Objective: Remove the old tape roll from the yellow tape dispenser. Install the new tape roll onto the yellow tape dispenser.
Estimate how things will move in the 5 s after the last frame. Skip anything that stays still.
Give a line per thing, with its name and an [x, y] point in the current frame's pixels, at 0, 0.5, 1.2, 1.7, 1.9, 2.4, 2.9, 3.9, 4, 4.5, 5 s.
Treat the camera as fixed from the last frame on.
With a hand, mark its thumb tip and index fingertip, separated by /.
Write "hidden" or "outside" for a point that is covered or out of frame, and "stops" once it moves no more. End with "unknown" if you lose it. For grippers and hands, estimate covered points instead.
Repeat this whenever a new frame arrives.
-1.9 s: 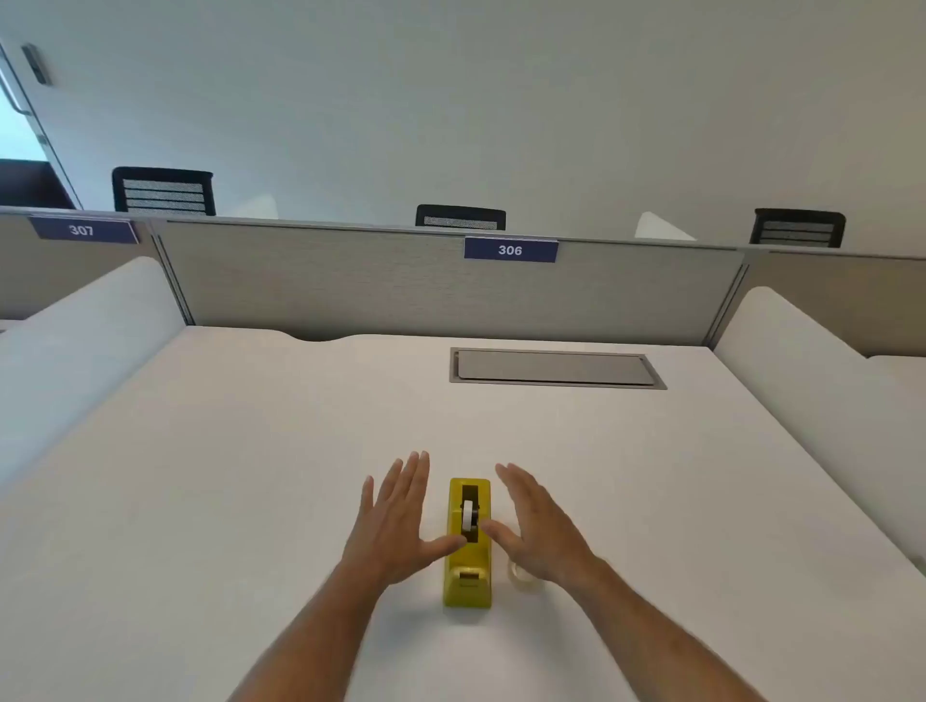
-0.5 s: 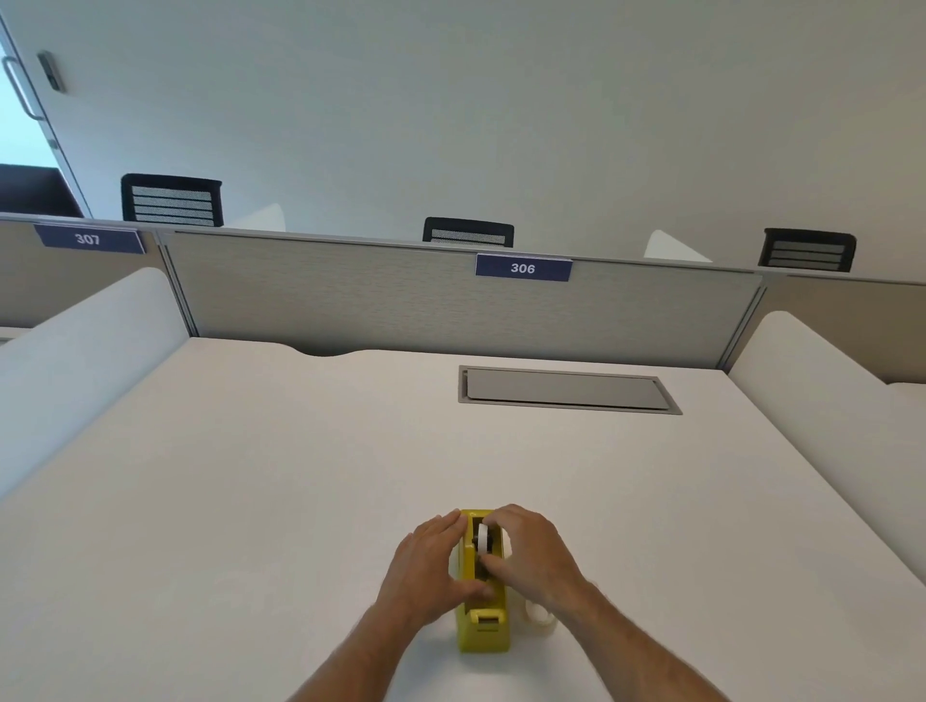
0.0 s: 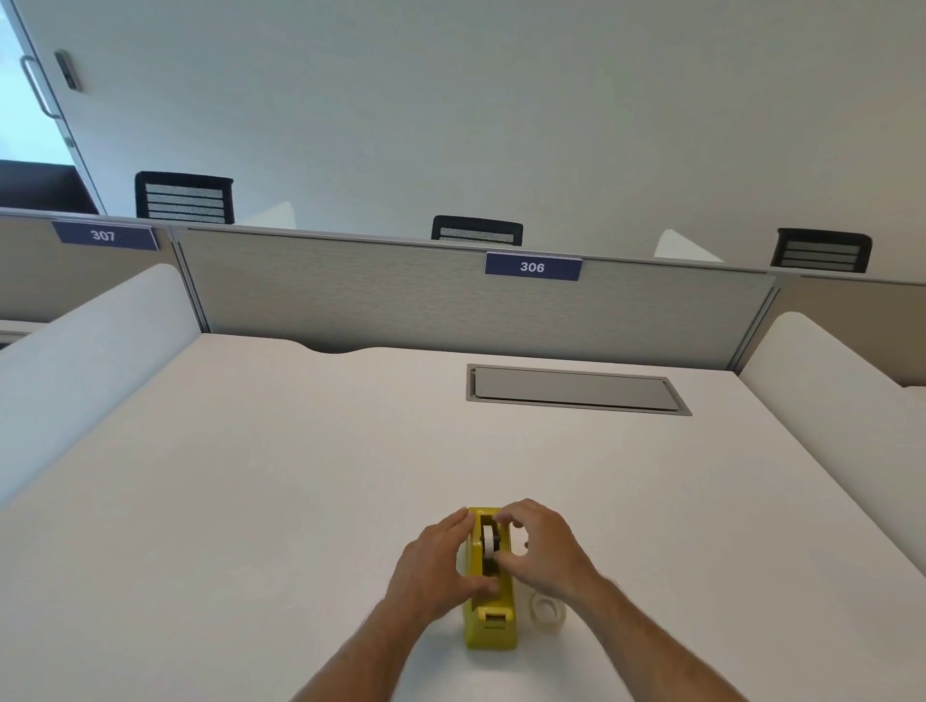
thin white tape roll: [488, 540] [490, 539] [492, 526] [487, 545] [490, 541] [492, 541] [526, 524] [547, 563] [547, 563] hidden hidden
thick cream tape roll: [547, 611] [547, 611] [547, 611] [547, 611] [547, 611] [547, 611] [547, 611] [545, 607] [545, 609] [528, 553] [517, 552]
left hand: [502, 582]/[474, 503] [502, 587]/[480, 508] [494, 567]/[486, 501] [483, 557]/[488, 515] [487, 554]/[491, 513] [489, 555]/[492, 515] [486, 546]/[490, 514] [492, 556]/[487, 525] [492, 558]/[488, 527] [498, 564]/[498, 534] [496, 564]/[503, 532]
right hand: [492, 557]/[488, 523] [485, 555]/[481, 529] [481, 548]/[485, 520] [480, 549]/[480, 534] [484, 544]/[485, 531] [490, 539]/[492, 528] [519, 527]/[517, 515] [534, 636]/[526, 579] [531, 634]/[522, 577] [520, 575]/[520, 539] [510, 574]/[512, 534]

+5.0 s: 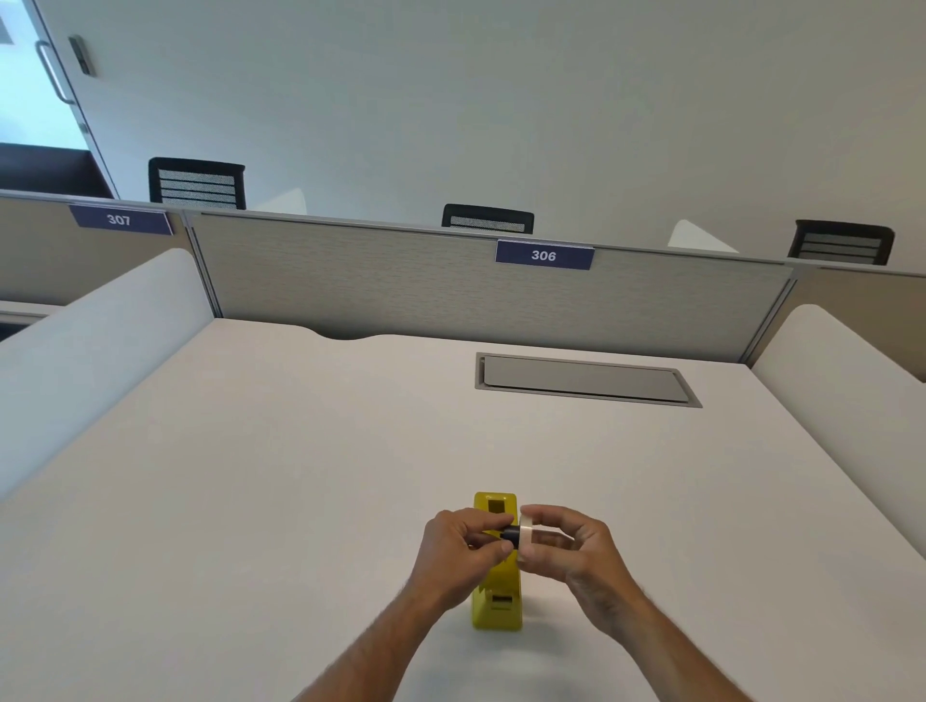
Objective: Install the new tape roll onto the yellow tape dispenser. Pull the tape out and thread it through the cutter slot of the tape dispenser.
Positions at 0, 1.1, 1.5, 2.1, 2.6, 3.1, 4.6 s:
thick cream tape roll: [525, 536] [520, 538] [510, 531] [500, 522] [497, 529] stops
black tape spindle: [511, 536] [509, 539] [502, 531] stops
left hand: [504, 547]/[511, 516] [504, 549]/[524, 520] [492, 540]/[515, 514] [485, 530]/[483, 480] [486, 533]/[479, 483] [499, 545]/[497, 499] [508, 546]/[498, 514]
right hand: [518, 557]/[520, 518] [512, 565]/[514, 518] [504, 562]/[505, 514] [493, 544]/[493, 499] [494, 547]/[486, 507] [491, 547]/[484, 519] [498, 535]/[497, 536]

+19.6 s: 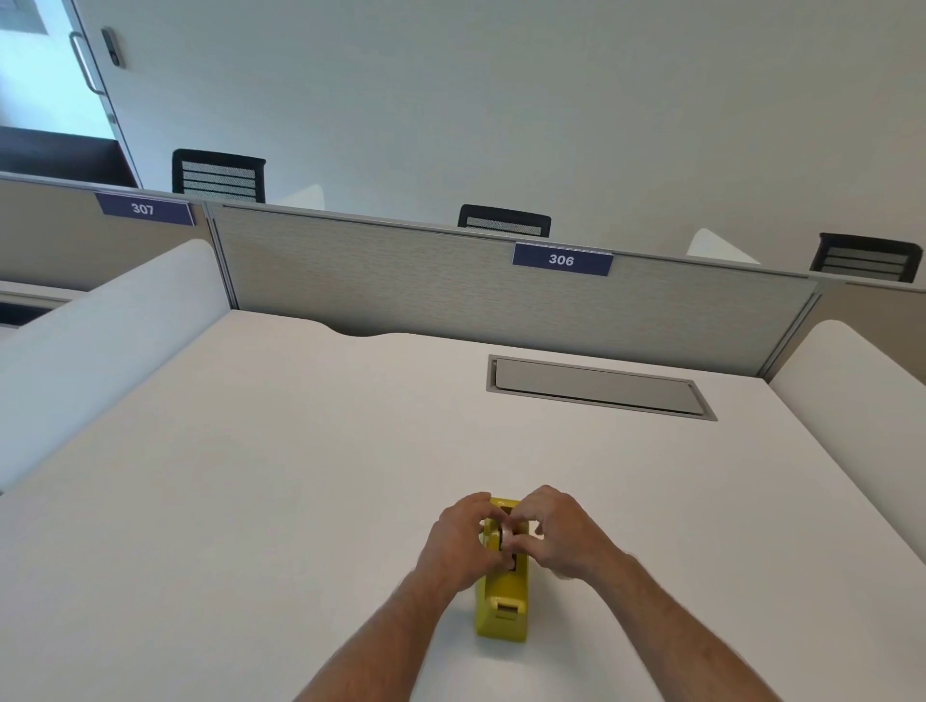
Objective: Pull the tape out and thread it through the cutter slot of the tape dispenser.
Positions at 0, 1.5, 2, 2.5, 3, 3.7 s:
left hand: [518, 565]/[511, 519] [501, 591]/[496, 505] [499, 594]/[494, 504] [501, 595]/[494, 505] [502, 594]/[496, 507] [497, 582]/[493, 498]
right hand: [506, 534]/[505, 534] [506, 566]/[511, 561] [510, 590]/[510, 577] [508, 598]/[508, 585] [511, 628]/[502, 604] [533, 596]/[522, 571]

